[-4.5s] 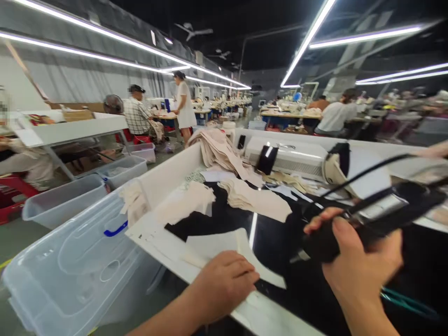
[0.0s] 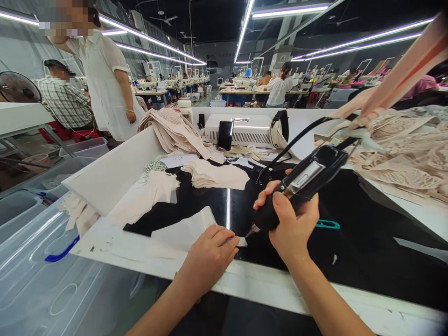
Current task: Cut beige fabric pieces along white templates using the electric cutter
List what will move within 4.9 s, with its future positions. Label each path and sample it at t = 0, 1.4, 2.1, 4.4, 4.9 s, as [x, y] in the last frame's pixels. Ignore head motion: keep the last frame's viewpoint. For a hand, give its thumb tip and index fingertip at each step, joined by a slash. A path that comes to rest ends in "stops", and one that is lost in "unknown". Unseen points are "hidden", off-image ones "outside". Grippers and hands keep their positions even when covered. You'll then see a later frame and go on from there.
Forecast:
black electric cutter: [302, 185] [308, 189] [307, 194] hidden hidden
right hand: [268, 189]/[282, 188] [270, 193]/[285, 187] [270, 199]/[283, 193] unknown

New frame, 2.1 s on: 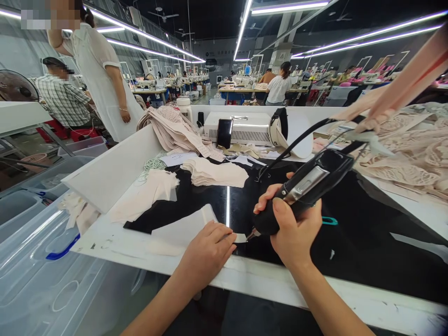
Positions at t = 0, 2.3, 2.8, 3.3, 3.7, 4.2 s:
black electric cutter: [305, 190] hidden hidden [280, 186] [285, 181] [284, 182]

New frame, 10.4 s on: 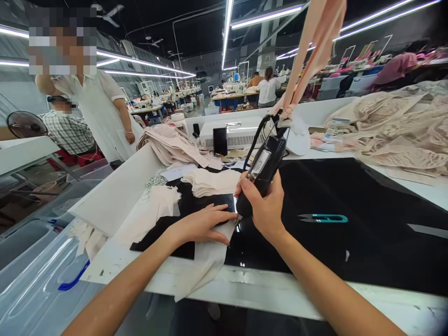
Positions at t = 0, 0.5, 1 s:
black electric cutter: [262, 171] [258, 175] [256, 180]
right hand: [237, 177]/[251, 174] [233, 183]/[248, 177] [232, 188]/[242, 183]

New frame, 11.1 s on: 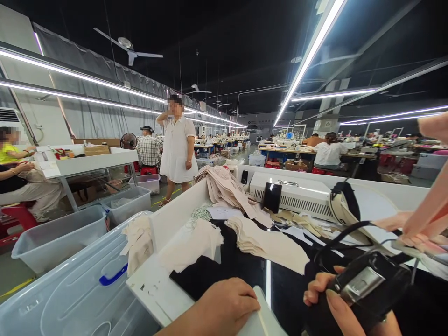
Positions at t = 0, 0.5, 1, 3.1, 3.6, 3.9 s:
beige fabric piece with white template: [259, 319] [261, 315] [263, 328] hidden hidden [265, 314]
left hand: [253, 313]/[261, 314] [252, 313]/[260, 313] [253, 309]/[260, 311] [265, 326]/[265, 316] [261, 322]/[261, 316] [260, 319]/[265, 317]

